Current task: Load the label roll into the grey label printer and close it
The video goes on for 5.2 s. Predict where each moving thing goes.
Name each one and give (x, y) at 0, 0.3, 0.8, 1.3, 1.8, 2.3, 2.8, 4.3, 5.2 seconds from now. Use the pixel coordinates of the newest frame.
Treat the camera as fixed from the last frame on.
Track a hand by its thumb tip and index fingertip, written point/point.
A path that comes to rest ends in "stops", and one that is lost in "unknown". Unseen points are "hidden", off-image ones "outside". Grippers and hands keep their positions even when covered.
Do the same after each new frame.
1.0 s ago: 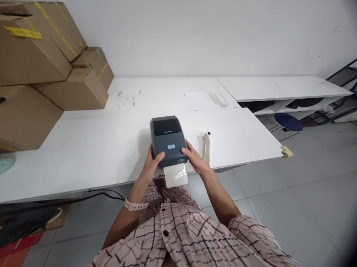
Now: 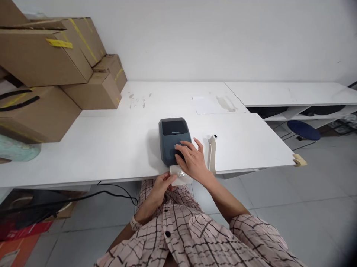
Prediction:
grey label printer: (174, 139) (174, 139) (175, 142) (176, 136) (172, 124) stops
wide white label roll: (181, 176) (181, 176) (181, 176) (181, 176) (181, 176) (171, 136) (199, 128) stops
narrow white label roll: (213, 139) (213, 139) (213, 139) (213, 139) (213, 139) (213, 139) (213, 139) (173, 143) (175, 144)
left hand: (179, 177)/(176, 181) (180, 175)/(173, 183) (160, 158)/(158, 148) (159, 150)/(158, 138) (164, 141)/(159, 132) (163, 143)/(160, 133) (162, 142)/(160, 132) (166, 141)/(161, 130) (171, 141)/(162, 130)
right hand: (177, 154)/(172, 151) (173, 157)/(172, 153) (194, 156)/(194, 142) (202, 146)/(198, 132) (175, 101)/(181, 81) (173, 145)/(161, 123) (199, 131)/(196, 114) (179, 159)/(170, 155) (185, 164)/(176, 159)

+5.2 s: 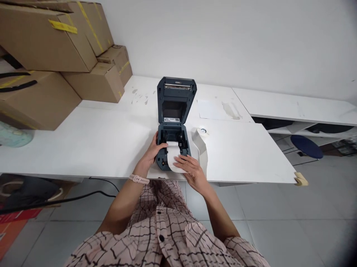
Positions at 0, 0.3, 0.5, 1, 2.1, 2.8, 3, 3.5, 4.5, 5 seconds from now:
grey label printer: (173, 126) (173, 126) (173, 126) (174, 130) (174, 144) (174, 143) (174, 143) (176, 140) (174, 126) (174, 126)
narrow white label roll: (173, 147) (173, 147) (173, 147) (173, 147) (176, 177) (174, 179) (174, 179) (174, 179) (218, 153) (213, 148)
left hand: (170, 143)/(161, 130) (170, 142)/(162, 130) (172, 149)/(161, 136) (173, 170)/(158, 151) (168, 175)/(164, 184) (156, 163)/(155, 157) (162, 163)/(156, 148) (157, 151)/(160, 148) (160, 143)/(160, 128) (160, 143)/(160, 128)
right hand: (181, 170)/(173, 164) (181, 172)/(172, 164) (184, 182)/(178, 159) (207, 85)/(188, 86) (186, 154)/(188, 142) (173, 158)/(171, 143) (178, 161)/(183, 145) (192, 144)/(201, 125) (216, 159)/(210, 148) (214, 147)/(213, 136)

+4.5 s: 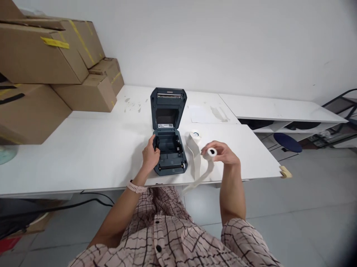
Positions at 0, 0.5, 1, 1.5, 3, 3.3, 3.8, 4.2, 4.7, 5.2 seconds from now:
grey label printer: (168, 133) (168, 133) (168, 133) (168, 133) (168, 133) (168, 133) (168, 132) (170, 148) stops
wide white label roll: (194, 139) (194, 139) (194, 134) (166, 144) (168, 144) (168, 144) (168, 144) (168, 144) (168, 144) (174, 185)
left hand: (156, 149)/(155, 135) (156, 149)/(155, 134) (156, 149)/(154, 134) (156, 150)/(153, 133) (159, 147)/(154, 138) (165, 159)/(153, 149) (167, 166)/(154, 152) (152, 163)/(144, 153) (163, 160)/(157, 152) (169, 185)/(164, 187)
right hand: (210, 159)/(204, 150) (208, 149)/(206, 138) (192, 135)/(189, 129) (165, 152)/(160, 140) (166, 170)/(162, 159) (166, 171)/(163, 161) (190, 87)/(181, 86) (184, 146)/(184, 141) (182, 156)/(184, 145) (182, 156)/(184, 145)

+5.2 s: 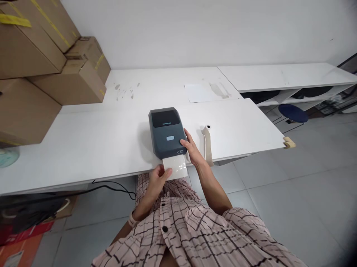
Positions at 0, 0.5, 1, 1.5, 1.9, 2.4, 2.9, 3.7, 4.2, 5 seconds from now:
grey label printer: (168, 133) (165, 133) (167, 133) (167, 134) (166, 124) (162, 115) stops
wide white label roll: (175, 167) (174, 170) (174, 168) (174, 168) (174, 168) (174, 168) (165, 126) (192, 121) stops
narrow white label roll: (206, 130) (206, 130) (206, 130) (206, 130) (206, 130) (206, 130) (206, 130) (206, 130) (177, 121) (164, 135)
left hand: (171, 168)/(166, 170) (166, 168)/(163, 174) (158, 153)/(150, 141) (152, 155)/(149, 142) (147, 132)/(142, 121) (155, 136)/(152, 127) (154, 136)/(152, 127) (154, 135)/(152, 127) (154, 135)/(151, 127) (161, 133)/(154, 124)
right hand: (180, 139)/(183, 128) (171, 146)/(166, 133) (183, 149)/(188, 134) (189, 149)/(187, 136) (185, 123)/(188, 103) (162, 105)/(156, 88) (169, 136)/(153, 111) (208, 129)/(205, 115) (179, 129)/(170, 121) (173, 153)/(163, 150)

